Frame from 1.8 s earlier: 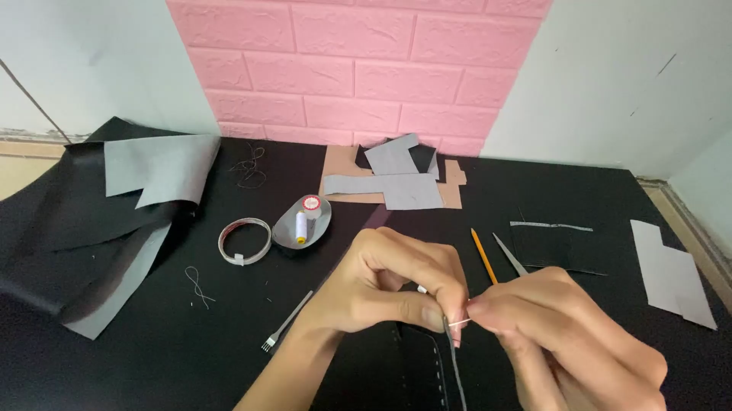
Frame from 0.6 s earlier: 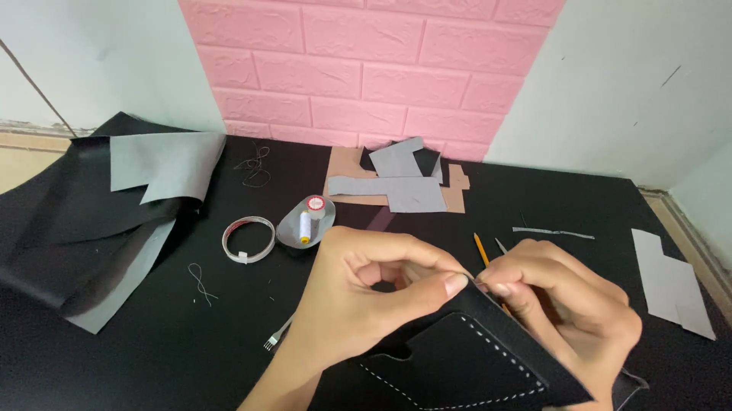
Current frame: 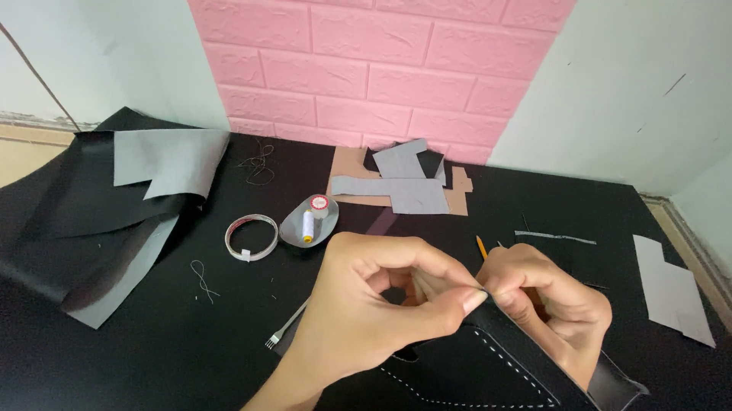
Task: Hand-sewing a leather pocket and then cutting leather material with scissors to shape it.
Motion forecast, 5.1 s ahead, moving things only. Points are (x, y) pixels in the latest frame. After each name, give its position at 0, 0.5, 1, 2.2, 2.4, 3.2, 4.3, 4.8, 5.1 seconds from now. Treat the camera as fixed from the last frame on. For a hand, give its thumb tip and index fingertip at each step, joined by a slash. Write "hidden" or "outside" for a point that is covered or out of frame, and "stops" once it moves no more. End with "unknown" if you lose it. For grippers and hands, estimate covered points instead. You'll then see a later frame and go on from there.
black leather panel with stitched pocket: (475, 368) (467, 366) (460, 347) (445, 283) (442, 284) (418, 264) (414, 306) (428, 309) (427, 309)
sewing needle with thread: hidden hidden (482, 294) hidden hidden hidden (469, 261) (469, 269) (465, 267)
left hand: (477, 298)/(477, 293) (481, 293)/(476, 287) (480, 283)/(477, 281) (456, 233)/(457, 239) (448, 230)/(452, 234) (424, 212)/(427, 213) (450, 257)/(451, 246) (448, 267)/(451, 258) (444, 268)/(449, 255)
right hand: (496, 286)/(487, 298) (500, 287)/(487, 293) (492, 276)/(486, 286) (485, 237)/(477, 245) (508, 248)/(493, 254) outside/(709, 237) (494, 268)/(489, 265) (488, 276)/(482, 282) (482, 276)/(476, 274)

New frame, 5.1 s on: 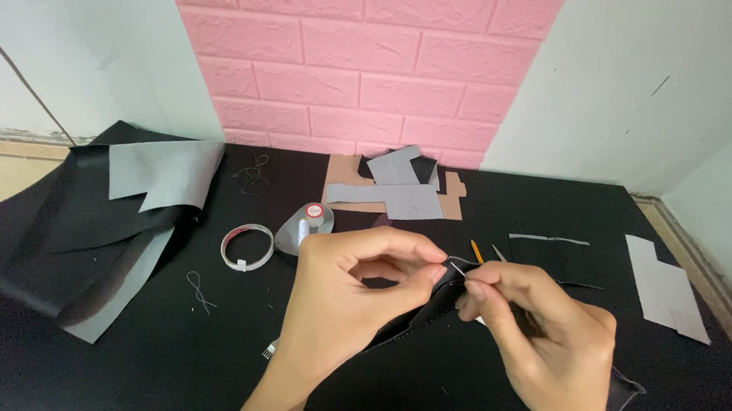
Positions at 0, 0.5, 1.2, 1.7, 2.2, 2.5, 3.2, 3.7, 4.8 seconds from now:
black leather panel with stitched pocket: (423, 315) (420, 315) (420, 317) (422, 320) (477, 300) (493, 300) (462, 317) (451, 306) (426, 314)
sewing needle with thread: (460, 272) (459, 273) (460, 273) (461, 273) (485, 276) (485, 266) (486, 245) (484, 255) (645, 189)
left hand: (439, 274)/(443, 261) (436, 274)/(439, 273) (439, 276)/(441, 272) (439, 275)/(439, 287) (453, 253)/(462, 285) (477, 273)/(480, 289) (463, 254)/(475, 269) (463, 268)/(467, 274) (437, 274)/(442, 275)
right hand: (477, 281)/(471, 279) (473, 284)/(470, 284) (475, 285)/(470, 285) (477, 285)/(470, 281) (506, 276)/(492, 281) (519, 280)/(503, 286) (494, 272)/(495, 273) (482, 267)/(475, 278) (651, 202)/(639, 206)

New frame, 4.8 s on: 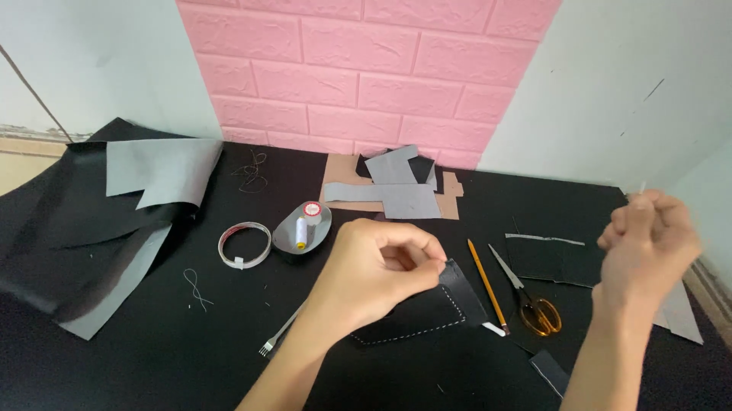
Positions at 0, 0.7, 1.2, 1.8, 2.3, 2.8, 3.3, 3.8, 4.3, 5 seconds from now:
black leather panel with stitched pocket: (426, 311) (442, 284) (421, 336) (415, 362) (427, 370) (427, 373) (429, 373) (431, 374) (439, 367) (462, 354)
sewing needle with thread: (642, 190) hidden hidden (455, 292) (448, 317) (448, 318) (453, 320) (459, 322) (471, 319) hidden
left hand: (436, 272)/(442, 272) (440, 251)/(445, 253) (411, 253)/(420, 258) (433, 289)/(434, 296) (431, 302)/(436, 313) (434, 314)/(442, 317) (436, 316)/(444, 317) (437, 315)/(444, 316) (443, 311)/(459, 307) (458, 292)/(460, 289)
right hand: (647, 202)/(635, 206) (506, 224)/(495, 221) (465, 305)/(458, 319) (473, 292)/(471, 295) (470, 300)/(465, 320) (478, 302)/(464, 319) (487, 289)/(462, 321) (490, 294)/(469, 320) (513, 299)/(487, 325) (479, 281)/(472, 289)

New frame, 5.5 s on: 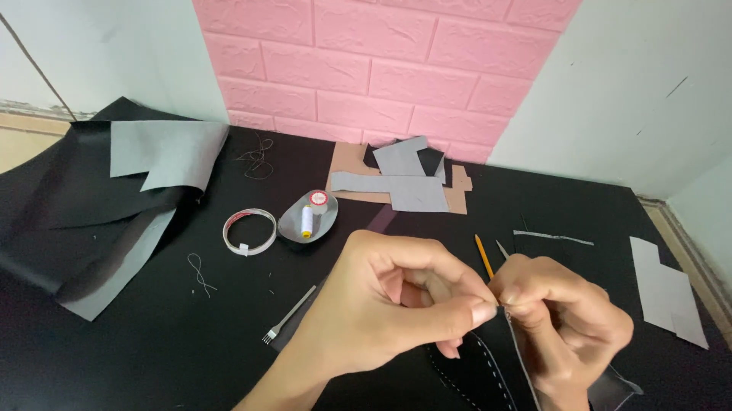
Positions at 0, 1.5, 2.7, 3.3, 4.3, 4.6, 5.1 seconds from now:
black leather panel with stitched pocket: (480, 368) (455, 304) (403, 241) (423, 256) (428, 309) (438, 304) (442, 303)
left hand: (492, 312)/(488, 309) (464, 250)/(468, 251) (404, 201)/(408, 201) (426, 211)/(433, 208) (458, 254)/(458, 258) stops
right hand: (512, 292)/(507, 299) (487, 265)/(491, 239) (661, 248)/(660, 253) (498, 241)/(479, 234) (492, 269)/(476, 273) stops

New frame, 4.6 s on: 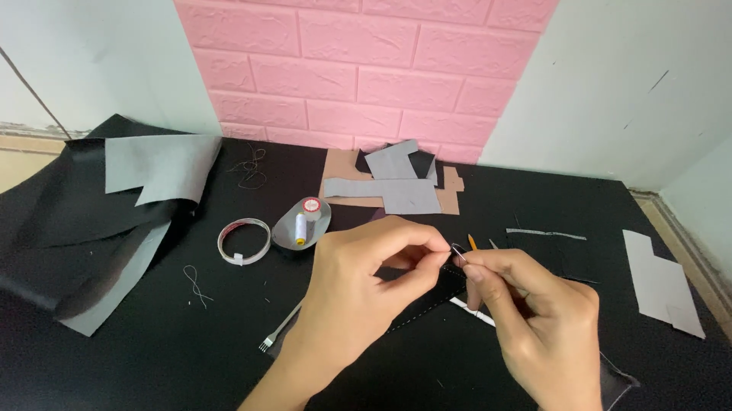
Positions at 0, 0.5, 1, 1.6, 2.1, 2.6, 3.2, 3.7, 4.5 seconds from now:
black leather panel with stitched pocket: (421, 304) (425, 302) (442, 301) (466, 293) (465, 292) (459, 278) (477, 291) (479, 295) (452, 336)
sewing needle with thread: (459, 253) (459, 254) (466, 256) (475, 258) (475, 255) (474, 252) (486, 264) (487, 265) hidden
left hand: (436, 256)/(441, 259) (439, 255)/(442, 255) (436, 247)/(448, 258) (448, 254)/(461, 255) (445, 246)/(457, 264) (446, 233)/(462, 229) (462, 267)/(445, 297) (461, 272)/(435, 315) (467, 283)/(465, 268)
right hand: (478, 266)/(464, 271) (481, 267)/(463, 267) (488, 271)/(471, 271) (496, 268)/(483, 269) (496, 257)/(479, 255) (489, 267)/(481, 247) (506, 272)/(493, 275) (512, 267)/(498, 271) (489, 262)/(479, 273)

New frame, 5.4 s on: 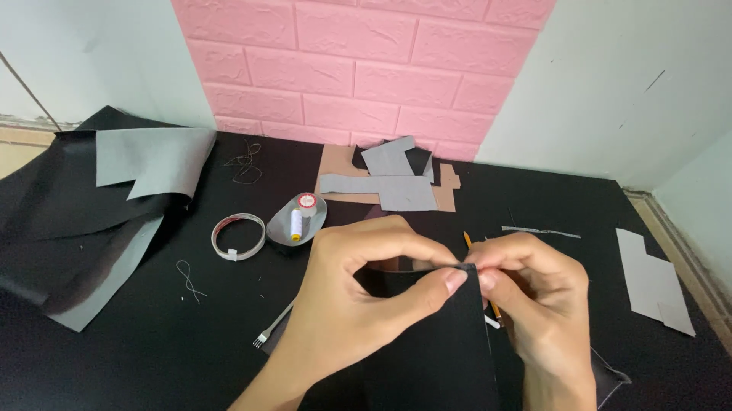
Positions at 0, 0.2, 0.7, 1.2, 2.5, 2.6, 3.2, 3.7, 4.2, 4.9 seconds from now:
black leather panel with stitched pocket: (435, 348) (440, 353) (441, 370) (442, 375) (436, 383) (436, 384) (434, 381) (433, 381) (434, 381) (421, 353)
left hand: (459, 272)/(459, 272) (470, 286)/(473, 283) (480, 318)/(477, 323) (480, 320)/(479, 321) (478, 333)/(484, 329) (481, 339)/(484, 332) (473, 327)/(474, 332) (475, 330)/(479, 330) (478, 328)/(477, 327) (462, 270)/(455, 281)
right hand: (481, 271)/(474, 267) (491, 284)/(482, 279) (508, 311)/(494, 310) (513, 315)/(495, 315) (515, 307)/(503, 330) (512, 312)/(503, 332) (502, 315)/(499, 319) (501, 316)/(495, 325) (505, 318)/(497, 335) (484, 269)/(472, 248)

